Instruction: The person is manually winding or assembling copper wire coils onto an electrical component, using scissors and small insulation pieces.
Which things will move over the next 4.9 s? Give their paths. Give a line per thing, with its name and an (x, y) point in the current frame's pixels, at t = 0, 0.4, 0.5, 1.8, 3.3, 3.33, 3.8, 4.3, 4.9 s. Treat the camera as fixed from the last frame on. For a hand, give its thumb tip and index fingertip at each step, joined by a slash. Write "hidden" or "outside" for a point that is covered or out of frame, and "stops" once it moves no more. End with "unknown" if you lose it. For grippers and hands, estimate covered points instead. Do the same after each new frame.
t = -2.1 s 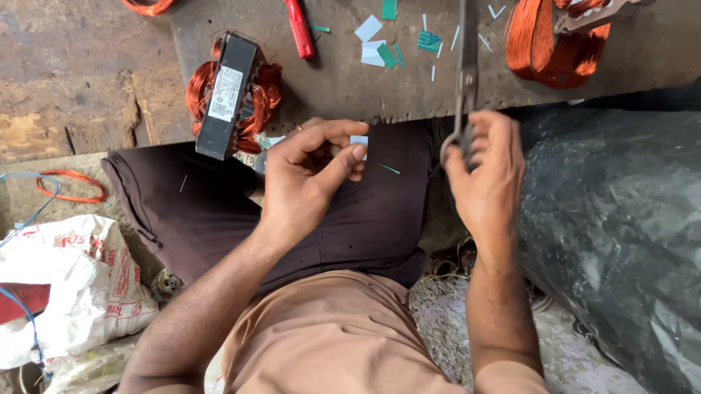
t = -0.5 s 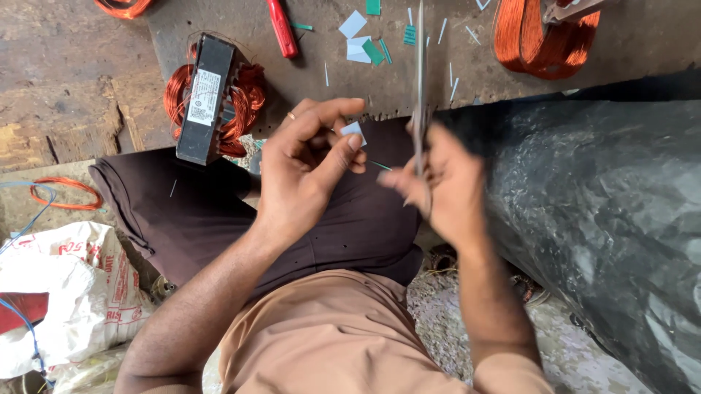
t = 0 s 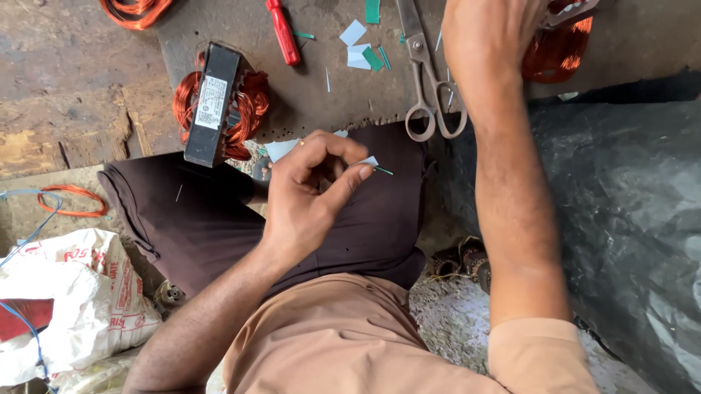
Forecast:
large metal scissors: (417, 49) (417, 49) (417, 49) (415, 51) (365, 196) (365, 196) (441, 69) (426, 49) (426, 49)
small pale blue insulation piece: (368, 163) (366, 164) (364, 168) (348, 150) (351, 135) (351, 135) (343, 141) (359, 165) (334, 185)
left hand: (367, 172)/(358, 167) (367, 173)/(371, 158) (366, 176)/(368, 162) (342, 155)/(351, 136) (350, 144)/(351, 121) (350, 143)/(351, 121) (344, 147)/(352, 125) (345, 165)/(346, 153) (324, 185)/(321, 183)

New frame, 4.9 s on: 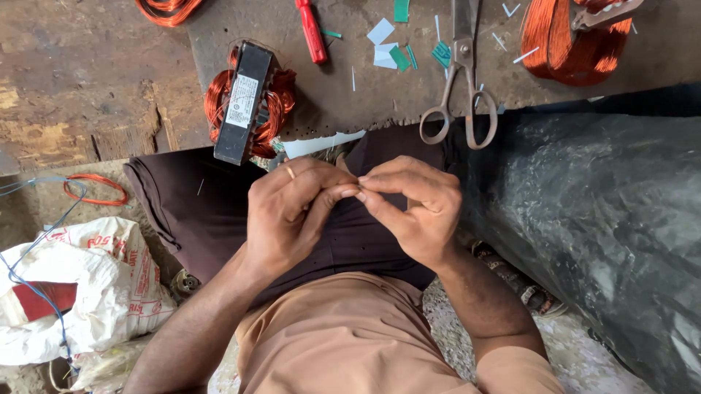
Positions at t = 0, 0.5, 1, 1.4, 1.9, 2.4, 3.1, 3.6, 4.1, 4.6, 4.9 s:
black stator with copper windings: (245, 102) (245, 102) (245, 102) (243, 98) (242, 96) (240, 95) stops
small pale blue insulation piece: (359, 186) (325, 150) hidden hidden hidden hidden hidden hidden hidden hidden hidden
left hand: (350, 186)/(346, 183) (86, 101)/(101, 118) (243, 89)/(231, 59) (250, 86)/(241, 48) (244, 87)/(244, 65) (255, 87)/(243, 62) (240, 76)/(239, 60) (230, 78)/(233, 59) (255, 89)/(238, 59) (251, 85)/(239, 60) (246, 83)/(233, 73)
right hand: (364, 193)/(367, 181) (338, 158)/(338, 145) (288, 127)/(293, 120) (286, 118)/(292, 118) (284, 114)/(293, 114) (281, 116)/(286, 107) (287, 106)/(285, 103) (286, 109)/(283, 102) (298, 92)/(308, 102) (288, 116)/(306, 102) (282, 109)/(288, 109)

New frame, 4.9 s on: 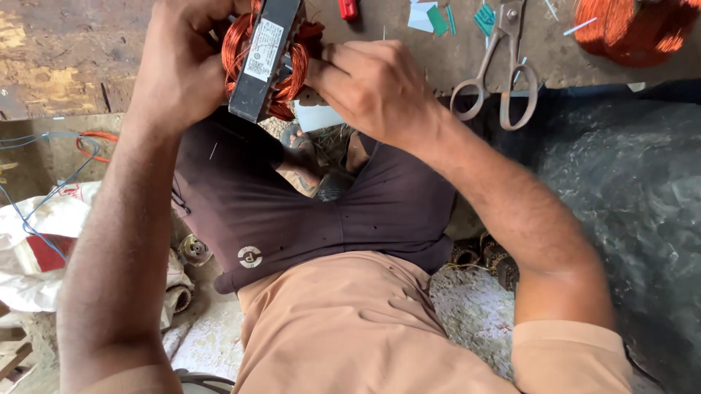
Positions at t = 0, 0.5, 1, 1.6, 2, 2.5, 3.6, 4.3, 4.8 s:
left hand: (277, 43)/(265, 31) (284, 58)/(268, 18) (287, 60)/(272, 11) (275, 47)/(270, 26) (289, 62)/(273, 12) (275, 55)/(277, 26) (274, 44)/(274, 28) (284, 51)/(279, 9) (266, 37)/(270, 33)
right hand: (312, 77)/(318, 77) (320, 71)/(333, 75) (328, 62)/(348, 76) (312, 74)/(322, 76) (326, 62)/(329, 66) (309, 82)/(307, 65) (312, 75)/(314, 63) (319, 75)/(333, 76) (326, 80)/(304, 67)

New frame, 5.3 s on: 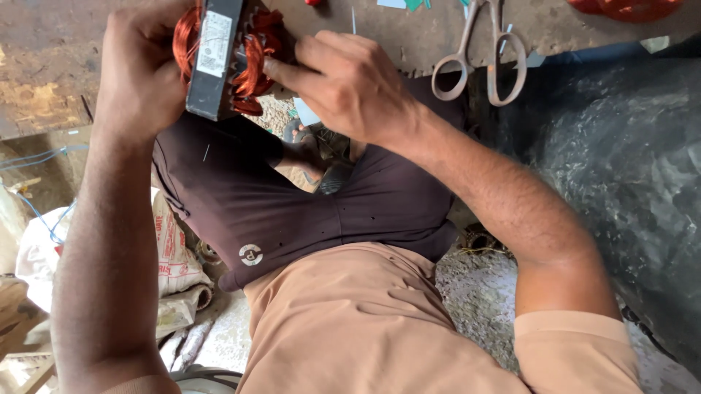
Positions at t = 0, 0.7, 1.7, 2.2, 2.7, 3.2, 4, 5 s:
black stator with copper windings: (219, 47) (219, 50) (216, 42) (225, 44) (232, 48) (245, 56) (229, 65) (237, 63)
left hand: (216, 40)/(219, 33) (234, 41)/(230, 26) (229, 34)/(230, 25) (240, 40)/(229, 4) (243, 49)/(231, 4) (248, 63)/outside (211, 31)/outside (213, 20)/outside
right hand: (295, 72)/(262, 61) (294, 79)/(274, 68) (293, 76)/(262, 60) (304, 77)/(274, 63) (297, 89)/(296, 82) (296, 73)/(303, 77) (264, 52)/(285, 33) (285, 51)/(280, 26)

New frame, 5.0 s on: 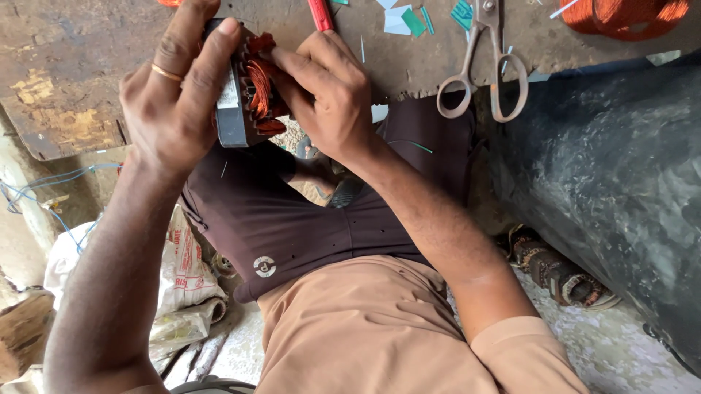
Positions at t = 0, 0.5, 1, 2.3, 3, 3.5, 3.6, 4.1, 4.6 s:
black stator with copper windings: (237, 84) (235, 84) (236, 86) (232, 87) (232, 86) (255, 88) (256, 84) (240, 88) (248, 96)
left hand: (214, 46)/(226, 13) (220, 51)/(222, 1) (217, 62)/(220, 15) (239, 56)/(225, 27) (213, 47)/(212, 12) (242, 74)/(248, 20) (255, 84)/(261, 16) (252, 103)/outside (212, 75)/(223, 71)
right hand: (283, 71)/(277, 48) (300, 70)/(288, 55) (262, 75)/outside (274, 57)/(269, 13) (313, 94)/(308, 80) (268, 103)/(274, 106) (303, 91)/(279, 88) (273, 94)/(254, 18) (310, 120)/(306, 78)

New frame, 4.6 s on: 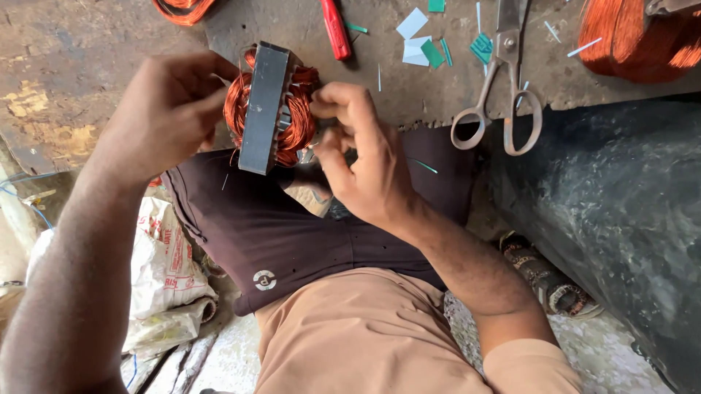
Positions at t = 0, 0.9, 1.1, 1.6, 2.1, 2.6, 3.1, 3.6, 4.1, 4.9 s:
left hand: (231, 85)/(241, 81) (236, 96)/(250, 68) (230, 68)/(244, 70) (254, 89)/(265, 106) (256, 98)/(265, 108) (259, 97)/(268, 109) (261, 99)/(266, 112) (261, 98)/(269, 112) (264, 96)/(268, 118) (261, 118)/(269, 115)
right hand: (327, 136)/(326, 96) (348, 126)/(340, 96) (337, 139)/(328, 107) (306, 126)/(318, 123) (304, 123)/(311, 121) (306, 122)/(311, 117) (299, 128)/(298, 120) (303, 123)/(311, 119) (297, 142)/(301, 127) (339, 144)/(318, 117)

